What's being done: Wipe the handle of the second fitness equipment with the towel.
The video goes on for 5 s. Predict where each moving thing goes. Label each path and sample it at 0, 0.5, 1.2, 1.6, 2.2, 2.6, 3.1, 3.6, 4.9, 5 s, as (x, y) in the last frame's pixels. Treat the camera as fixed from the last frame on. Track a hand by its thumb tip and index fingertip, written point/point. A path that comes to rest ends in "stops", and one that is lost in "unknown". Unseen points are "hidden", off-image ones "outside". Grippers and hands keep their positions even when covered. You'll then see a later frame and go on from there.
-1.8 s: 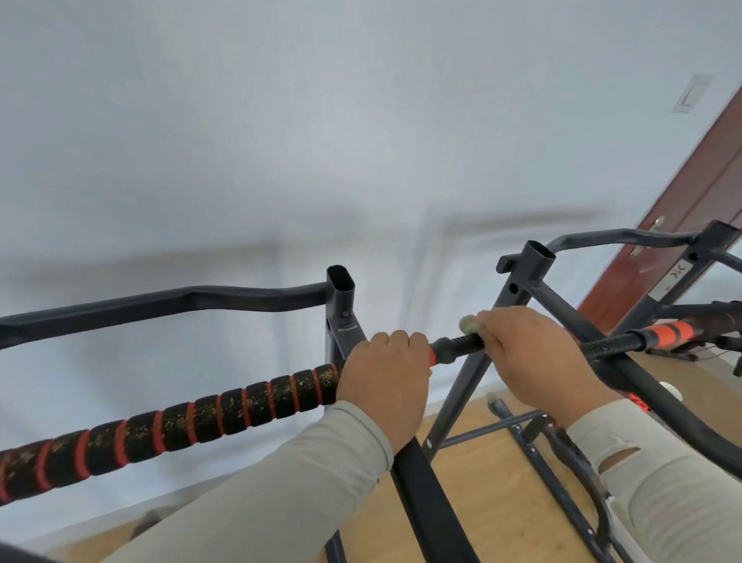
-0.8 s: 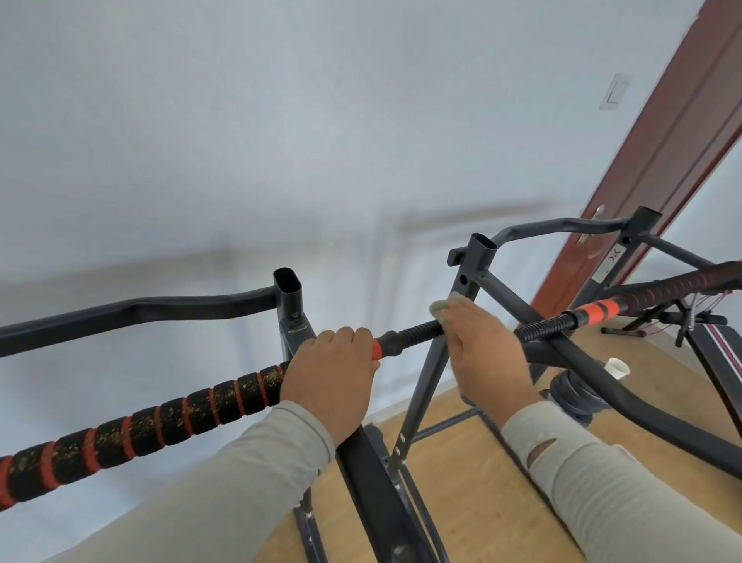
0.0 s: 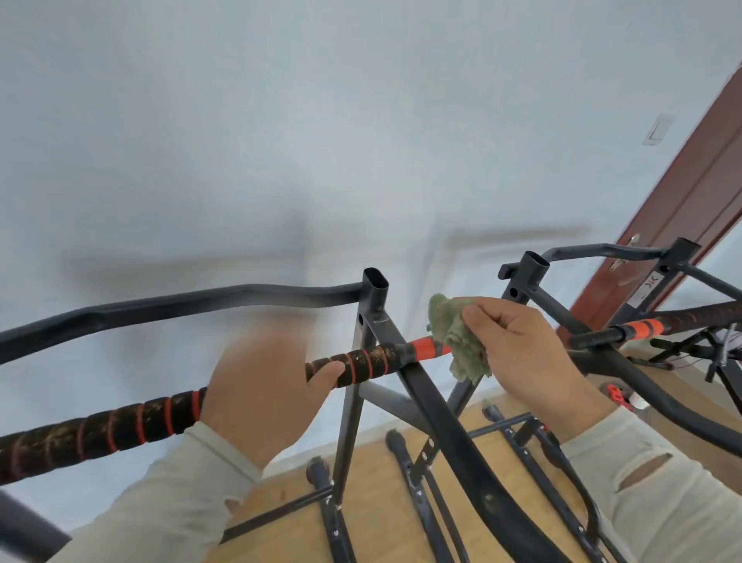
small green towel: (457, 335) (358, 324) (387, 339) (324, 352) (370, 350) (409, 311) (379, 382) (354, 346) (315, 356) (355, 347)
left hand: (344, 359)/(313, 318) (273, 400)/(247, 354) (270, 394)/(247, 386) (273, 398)/(247, 390) (272, 403)/(244, 391) (271, 401)/(244, 388) (270, 401)/(242, 392) (270, 400)/(244, 387) (269, 396)/(246, 382) (270, 395)/(247, 380)
right hand: (470, 301)/(446, 314) (368, 316)/(355, 332) (406, 362)/(392, 358) (351, 385)/(323, 354) (377, 371)/(368, 367) (418, 300)/(410, 310) (385, 385)/(377, 386) (368, 360)/(356, 357) (340, 383)/(312, 357) (381, 378)/(356, 355)

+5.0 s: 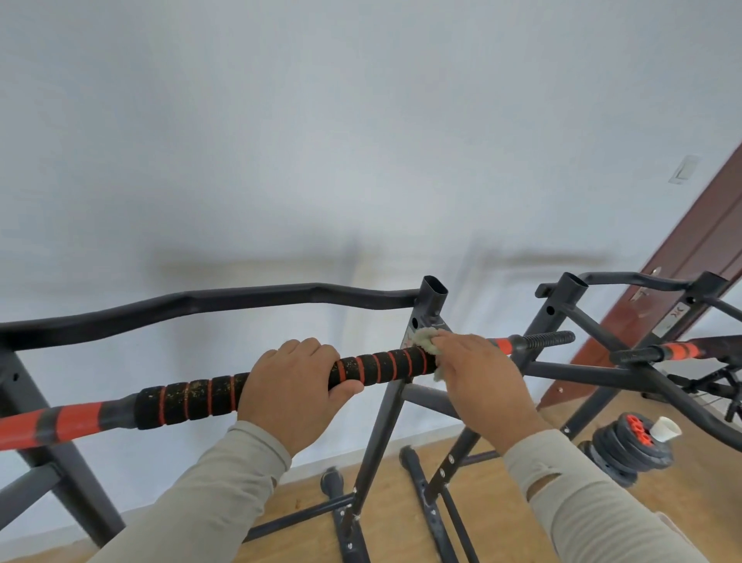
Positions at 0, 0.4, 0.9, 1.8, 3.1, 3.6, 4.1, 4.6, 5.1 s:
small green towel: (427, 342) (365, 351) (361, 346) (387, 342) (386, 357) (354, 347) (390, 357) (332, 363) (300, 362)
left hand: (362, 376)/(335, 363) (361, 374)/(333, 366) (363, 375)/(333, 365) (362, 376)/(334, 364) (278, 389)/(237, 380) (283, 395)/(251, 377) (282, 389)/(250, 382) stops
right hand: (450, 373)/(427, 350) (383, 376)/(364, 353) (363, 371)/(349, 358) (381, 364)/(372, 354) (382, 373)/(374, 340) (357, 355)/(348, 355) (410, 390)/(400, 359) (357, 389)/(334, 370) (308, 392)/(297, 368)

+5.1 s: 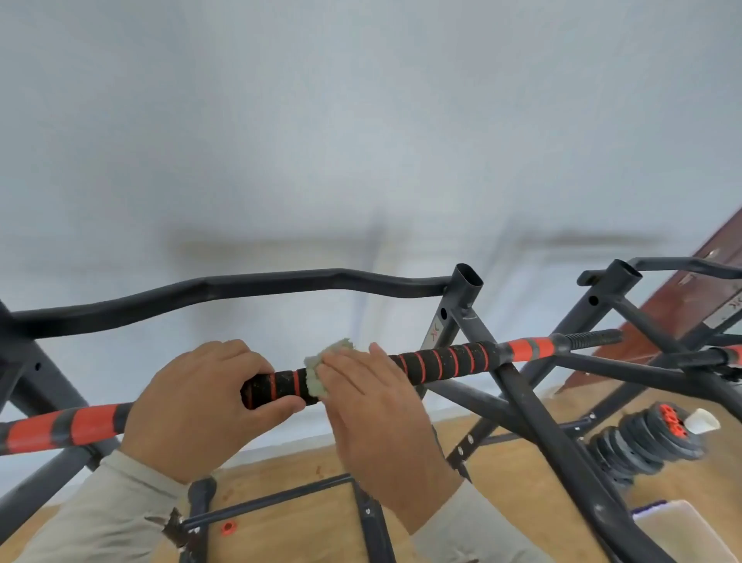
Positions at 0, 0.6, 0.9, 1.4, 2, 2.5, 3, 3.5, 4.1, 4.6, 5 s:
small green towel: (323, 364) (364, 351) (444, 343) (312, 367) (177, 380) (219, 378) (288, 368) (246, 380) (213, 386) (141, 401) (354, 361)
left hand: (304, 398)/(271, 385) (305, 404)/(274, 384) (306, 398)/(269, 386) (212, 406)/(206, 331) (166, 420)/(162, 404) (171, 432)/(166, 388) (170, 431)/(156, 369) (170, 429)/(158, 391) (169, 429)/(154, 403) (163, 423)/(137, 413) (169, 430)/(153, 402)
right hand: (332, 398)/(319, 370) (364, 376)/(349, 378) (461, 377)/(451, 364) (314, 385)/(307, 363) (167, 419)/(166, 392) (228, 397)/(223, 380) (302, 383)/(294, 378) (280, 410)/(256, 389) (237, 409)/(225, 396) (159, 420)/(146, 408) (366, 381)/(365, 365)

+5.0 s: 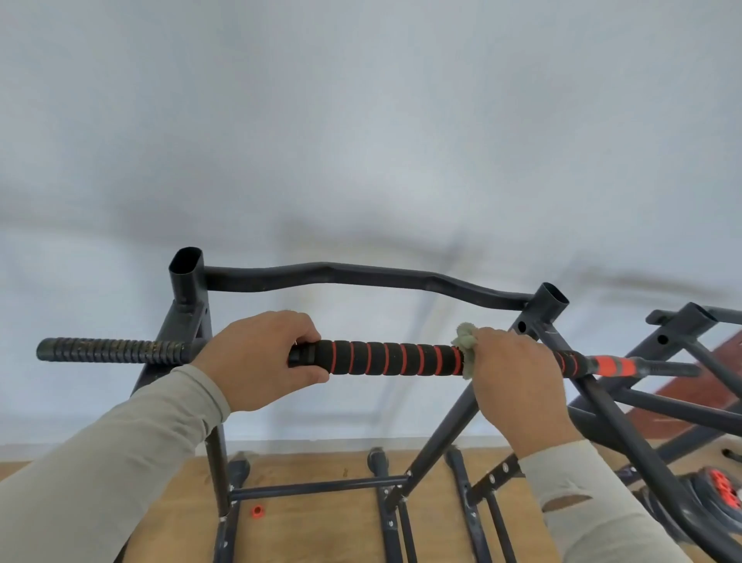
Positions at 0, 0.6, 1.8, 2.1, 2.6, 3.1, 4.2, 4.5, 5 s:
small green towel: (466, 346) (459, 343) (327, 335) (333, 342) (331, 342) (155, 342) (138, 338) (45, 342) (44, 341)
left hand: (328, 371)/(314, 348) (327, 369)/(313, 348) (323, 366)/(312, 347) (174, 356)/(173, 321) (42, 365)/(12, 337) (40, 355)/(50, 335) (49, 358)/(55, 339) (52, 356)/(57, 346) (51, 351)/(55, 346)
right hand: (476, 364)/(477, 350) (488, 368)/(463, 351) (329, 385)/(329, 355) (334, 389)/(333, 351) (334, 381)/(334, 353) (155, 354)/(151, 327) (160, 347)/(151, 353) (75, 346)/(68, 361) (54, 338)/(69, 362)

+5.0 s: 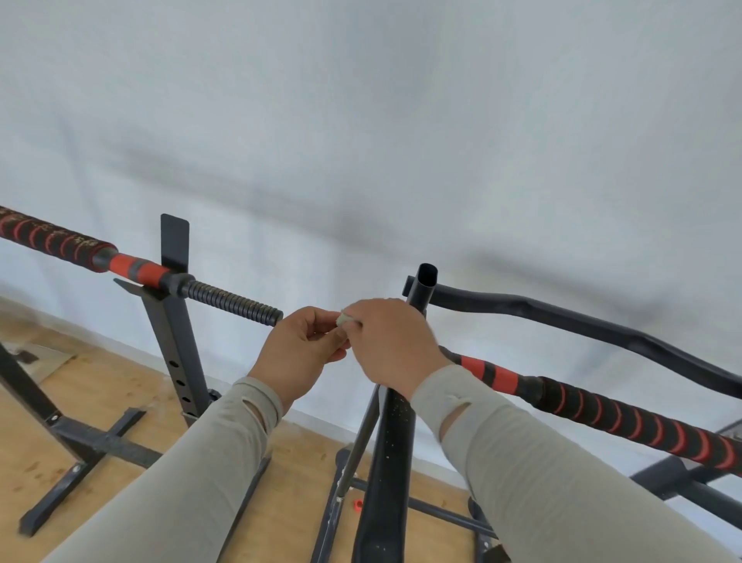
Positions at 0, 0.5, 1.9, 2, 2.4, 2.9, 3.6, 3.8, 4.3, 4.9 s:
small green towel: (345, 319) (392, 328) (372, 326) (363, 327) (402, 352) (470, 359) (416, 341) (423, 346) (407, 323) (435, 312)
right hand: (353, 319)/(356, 339) (397, 322)/(406, 343) (377, 330)/(375, 333) (374, 335)/(363, 328) (416, 374)/(403, 358) (494, 346)/(491, 377) (429, 343)/(424, 353) (428, 342)/(438, 363) (404, 322)/(428, 337) (436, 305)/(447, 331)

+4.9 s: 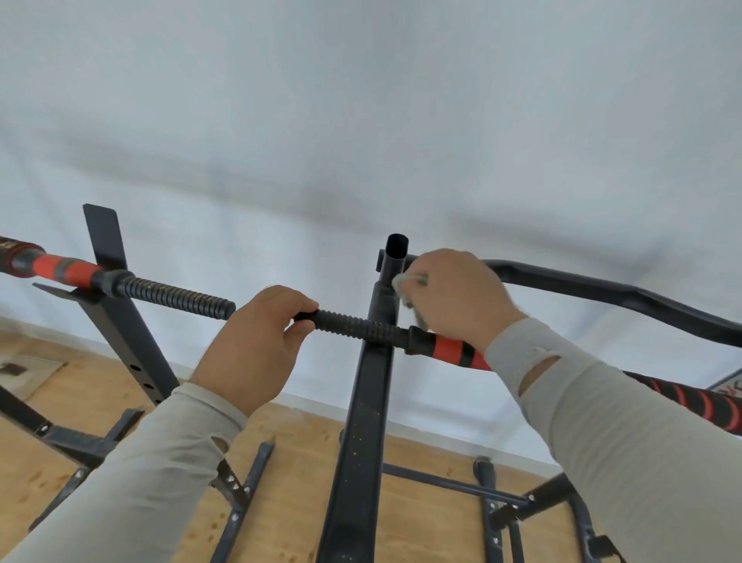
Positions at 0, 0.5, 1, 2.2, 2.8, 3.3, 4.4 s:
small green towel: (405, 287) (365, 322) (355, 329) (307, 316) (429, 315) (392, 332) hidden
left hand: (306, 317)/(314, 304) (313, 315)/(315, 307) (313, 315)/(314, 306) (293, 317)/(300, 294) (306, 312)/(315, 300) (307, 312)/(314, 302) unknown
right hand: (405, 280)/(419, 307) (360, 318)/(360, 333) (354, 336)/(354, 344) (312, 319)/(311, 322) (434, 307)/(434, 320) (425, 369)/(396, 339) unknown

